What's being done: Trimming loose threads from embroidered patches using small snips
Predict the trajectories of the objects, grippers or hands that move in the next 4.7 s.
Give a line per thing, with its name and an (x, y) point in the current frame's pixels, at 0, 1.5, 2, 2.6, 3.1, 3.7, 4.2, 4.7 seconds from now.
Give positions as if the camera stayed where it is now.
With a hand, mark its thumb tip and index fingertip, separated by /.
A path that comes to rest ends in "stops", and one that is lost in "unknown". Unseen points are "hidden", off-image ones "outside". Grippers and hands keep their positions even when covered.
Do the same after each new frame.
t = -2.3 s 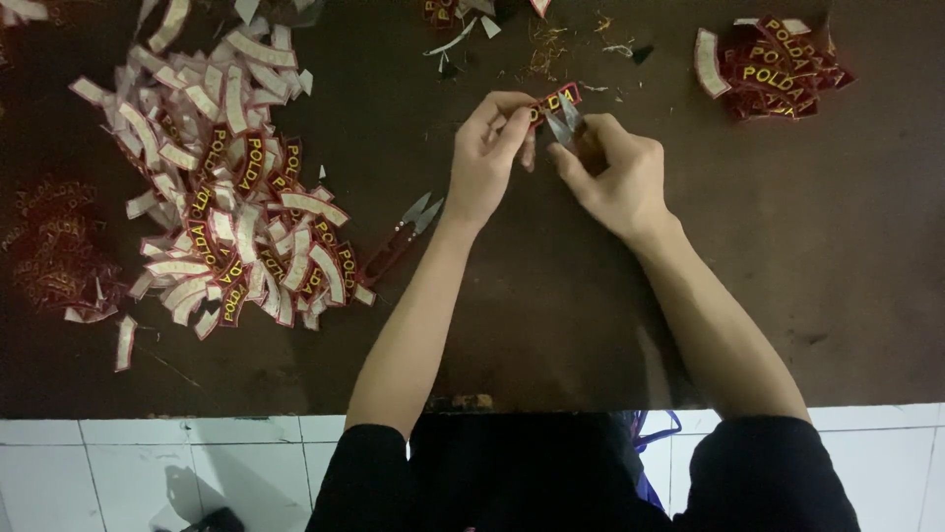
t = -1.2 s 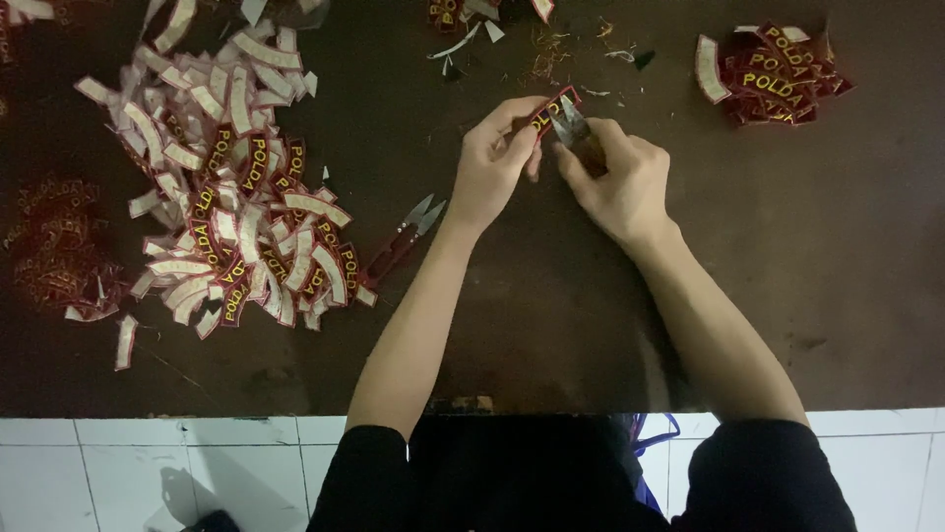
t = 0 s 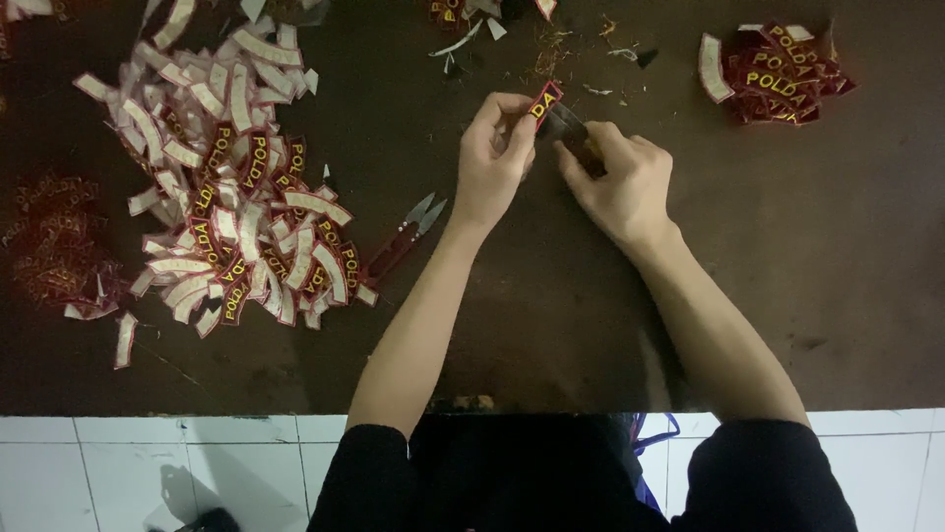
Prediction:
small metal thread snips: (576, 133) (572, 141) (571, 139) (575, 142) (612, 126) (616, 126) (642, 103) (664, 102)
curved red POLDA patch: (537, 111) (535, 110) (541, 117) (540, 115) (558, 136) stops
left hand: (534, 122)/(539, 119) (531, 120)/(536, 119) (535, 125)/(548, 124) (536, 121)/(544, 122) (558, 135)/(563, 145) (540, 123)/(549, 135) (549, 130)/(558, 128) (537, 122)/(549, 144)
right hand: (564, 144)/(583, 143) (559, 153)/(577, 143) (556, 154)/(577, 144) (563, 148)/(578, 150) (566, 139)/(573, 119) (569, 141)/(592, 90) (610, 110)/(605, 88) (640, 107)/(633, 84)

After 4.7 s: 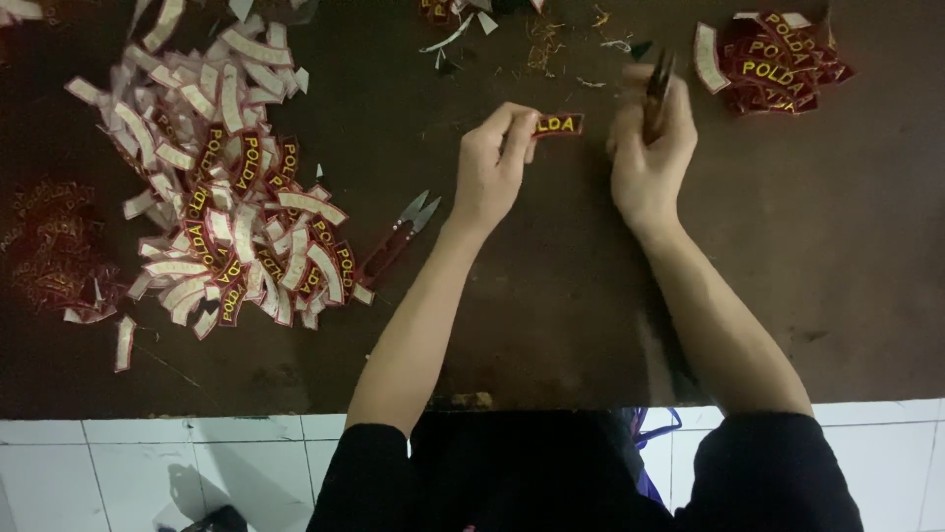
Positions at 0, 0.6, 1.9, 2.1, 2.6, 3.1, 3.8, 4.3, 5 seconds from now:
small metal thread snips: (657, 95) (623, 126) (591, 133) (591, 134) (578, 121) (621, 142) (593, 141) (577, 132) (582, 128)
curved red POLDA patch: (546, 126) (561, 142) (553, 136) (559, 138) (525, 102) (535, 113) (545, 138) (521, 117) (527, 120)
left hand: (528, 117)/(542, 140) (551, 133)/(549, 162) (553, 139)/(557, 135) (555, 142)/(563, 142) (523, 110)/(538, 88) (534, 122)/(551, 102) (554, 139)/(567, 130) (524, 115)/(542, 112) (529, 120)/(546, 116)
right hand: (633, 100)/(625, 77) (593, 115)/(620, 147) (575, 129)/(577, 129) (583, 128)/(597, 147) (567, 136)/(586, 110) (582, 126)/(595, 117) (581, 133)/(595, 145) (558, 140)/(576, 125) (562, 135)/(580, 121)

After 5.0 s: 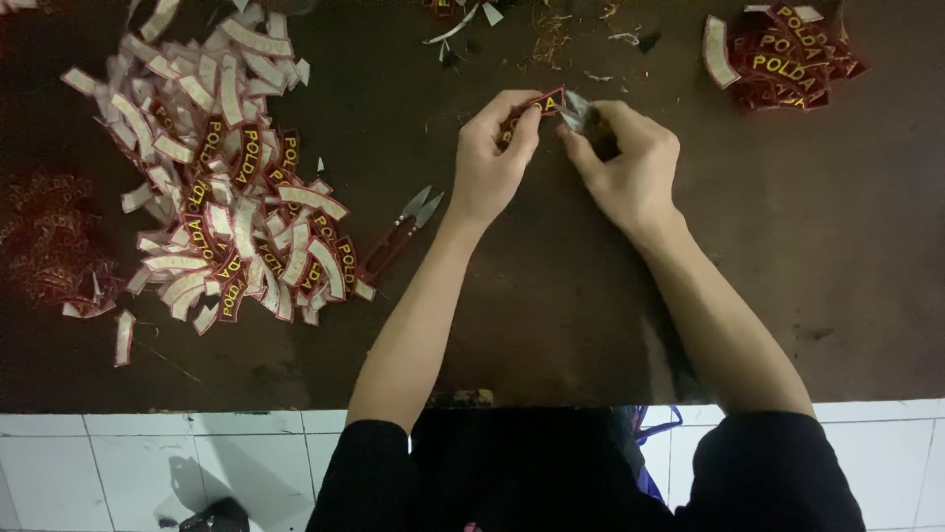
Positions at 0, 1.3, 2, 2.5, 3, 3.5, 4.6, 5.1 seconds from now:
small metal thread snips: (588, 121) (576, 118) (572, 129) (571, 126) (574, 124) (571, 123) (607, 140) (595, 142)
curved red POLDA patch: (532, 112) (559, 96) (569, 100) (569, 100) (572, 99) (569, 83) (573, 99) (576, 90)
left hand: (534, 113)/(552, 108) (528, 104)/(536, 113) (534, 113)/(540, 125) (531, 109)/(543, 123) (531, 109)/(540, 123) (534, 111)/(548, 114) (559, 128)/(566, 131) (549, 120)/(557, 120)

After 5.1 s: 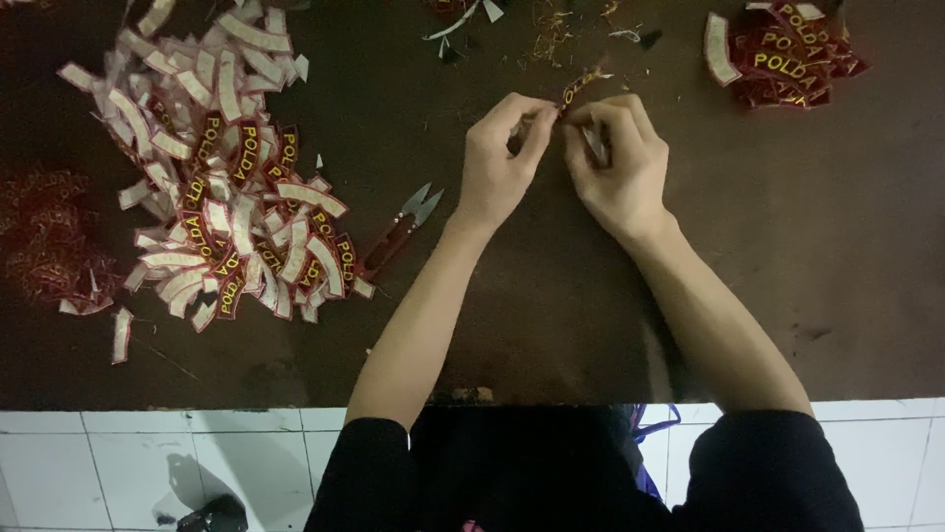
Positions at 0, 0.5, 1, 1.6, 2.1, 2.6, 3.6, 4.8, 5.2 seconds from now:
small metal thread snips: (596, 140) (593, 134) (577, 123) (582, 122) (627, 121) (580, 123) (571, 128) stops
curved red POLDA patch: (577, 87) (596, 97) (575, 78) (574, 81) (577, 112) (558, 97) (560, 100) stops
left hand: (550, 117)/(558, 118) (568, 136)/(579, 127) (533, 102)/(544, 111) (537, 109)/(544, 115) (552, 119)/(562, 119) (535, 106)/(541, 118) (539, 113)/(539, 128) (533, 115)/(541, 119) (534, 115)/(543, 116)
right hand: (572, 125)/(579, 118) (588, 131)/(593, 135) (563, 135)/(585, 116) (569, 125)/(584, 125) (600, 112)/(615, 91) (566, 132)/(586, 119) (561, 140)/(577, 118) (557, 138)/(575, 125) (565, 132)/(578, 133)

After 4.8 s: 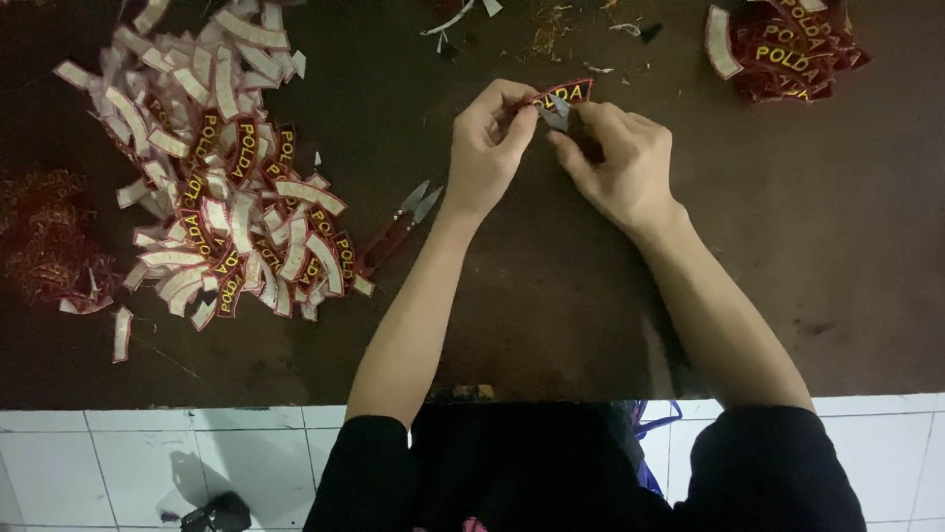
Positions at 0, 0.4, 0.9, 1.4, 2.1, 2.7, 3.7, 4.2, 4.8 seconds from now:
small metal thread snips: (567, 123) (571, 121) (630, 104) (636, 103) (895, 35) (583, 121) (620, 113) (618, 107) (622, 104)
curved red POLDA patch: (557, 98) (559, 98) (559, 98) (558, 106) outside (780, 24) stops
curved red POLDA patch: (309, 194) (309, 194) (309, 194) (309, 194) (309, 194) (309, 194) (376, 106) (542, 110) (560, 63)
left hand: (532, 110)/(540, 113) (532, 110)/(541, 110) (532, 105)/(540, 107) (548, 121)/(554, 113) (519, 95)/(549, 96) (390, 129)/(403, 115) (371, 115)/(367, 105) (554, 109)/(579, 90) (533, 75)/(551, 72)
right hand: (556, 132)/(575, 119) (565, 127)/(577, 128) (591, 104)/(621, 62) (598, 99)/(602, 116) outside/(839, 29) (575, 132)/(586, 101) (595, 105)/(590, 90) (582, 108)/(580, 102) (599, 107)/(622, 78)

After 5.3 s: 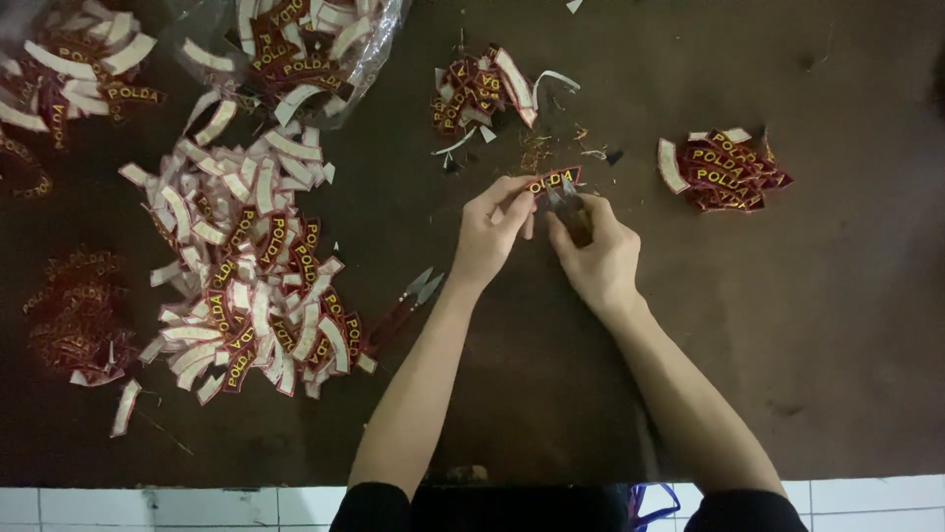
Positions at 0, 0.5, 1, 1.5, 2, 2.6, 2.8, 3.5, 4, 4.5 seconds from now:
curved red POLDA patch: (551, 182) (564, 181) (531, 161) (553, 175) (556, 182) stops
left hand: (529, 194)/(542, 183) (522, 186)/(536, 184) (523, 183)/(527, 176) (523, 186)/(534, 185) (529, 188)/(542, 197) (527, 186)/(539, 203) (526, 186)/(534, 209) (521, 182)/(530, 209) (521, 184)/(533, 206) (523, 183)/(536, 198)

